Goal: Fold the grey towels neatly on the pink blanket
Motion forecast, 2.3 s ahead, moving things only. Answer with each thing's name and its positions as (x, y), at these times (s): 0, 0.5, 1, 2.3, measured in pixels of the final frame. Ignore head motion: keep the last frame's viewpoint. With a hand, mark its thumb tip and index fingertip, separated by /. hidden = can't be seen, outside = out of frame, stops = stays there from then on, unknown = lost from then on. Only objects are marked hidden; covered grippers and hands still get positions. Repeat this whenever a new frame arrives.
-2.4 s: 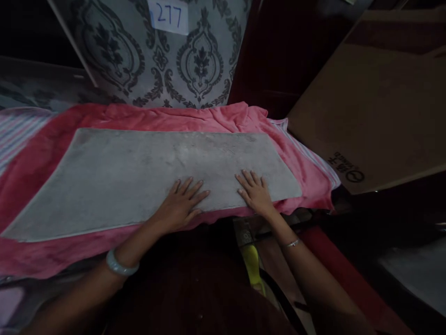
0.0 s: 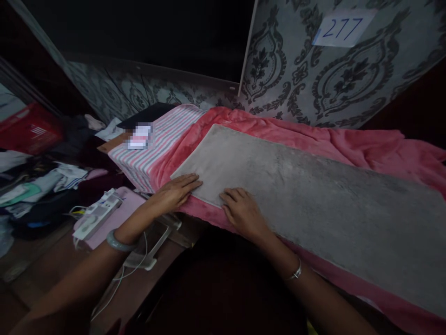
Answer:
left hand: (187, 193)/(202, 184) (181, 185)/(193, 180) (179, 188)/(190, 182) (255, 166)/(254, 153)
right hand: (223, 206)/(218, 198) (227, 204)/(219, 200) (224, 208)/(217, 203) (345, 199)/(357, 183)

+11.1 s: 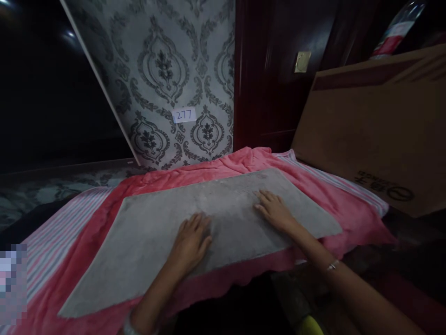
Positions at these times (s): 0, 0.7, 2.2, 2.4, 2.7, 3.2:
left hand: (208, 238)/(209, 221) (211, 269)/(218, 247) (112, 287)/(106, 275) (140, 245)/(137, 230) (170, 209)/(166, 198) (159, 211)/(152, 206)
right hand: (256, 206)/(253, 195) (266, 214)/(266, 202) unknown

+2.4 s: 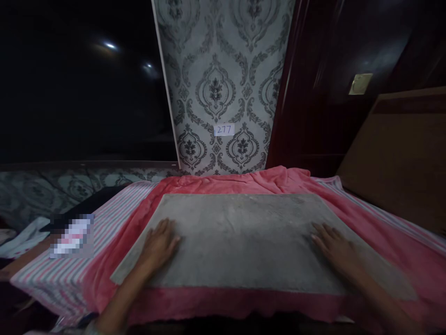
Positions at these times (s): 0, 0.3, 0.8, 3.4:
left hand: (175, 236)/(173, 223) (201, 211)/(199, 200) (192, 211)/(186, 204) (165, 214)/(170, 212)
right hand: (315, 236)/(313, 226) (294, 219)/(296, 210) (295, 224)/(297, 213) (304, 222)/(303, 212)

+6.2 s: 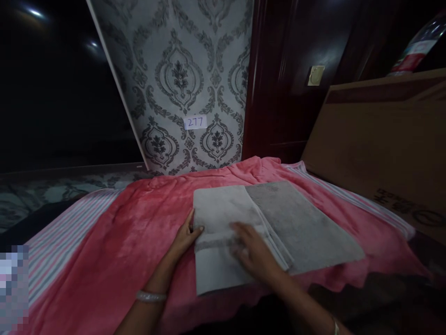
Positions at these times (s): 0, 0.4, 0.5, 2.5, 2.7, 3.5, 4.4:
grey towel: (259, 231) (260, 229) (260, 230) (215, 248) (216, 244) stops
left hand: (204, 226)/(194, 210) (206, 218)/(196, 205) (204, 214)/(200, 206) (160, 204)/(156, 205) (157, 206)/(155, 208) unknown
right hand: (235, 248)/(229, 225) (220, 290)/(209, 250) (217, 292)/(208, 250) (214, 233)/(211, 217) (211, 232)/(210, 216) (212, 225)/(213, 228) (214, 224)/(212, 224)

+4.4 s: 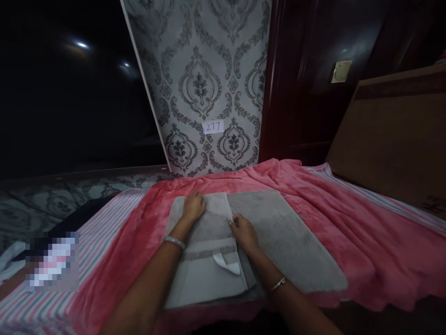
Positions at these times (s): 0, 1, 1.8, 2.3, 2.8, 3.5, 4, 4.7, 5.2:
grey towel: (237, 244) (234, 241) (235, 243) (225, 246) (208, 246) (210, 245) (213, 243) (213, 247) (207, 249)
left hand: (202, 201)/(202, 194) (223, 204)/(224, 198) (231, 213)/(232, 203) (223, 199)/(225, 200) (200, 211)/(200, 208) (197, 228)/(191, 211) (197, 235)/(191, 215) (196, 245)/(194, 223) (232, 294)/(228, 251)
right hand: (232, 223)/(231, 223) (296, 224)/(296, 213) (305, 224)/(291, 223) (251, 207)/(239, 193) (199, 237)/(195, 225) (242, 235)/(239, 222) (242, 231)/(239, 215) (236, 213)/(235, 201) (204, 213)/(201, 203)

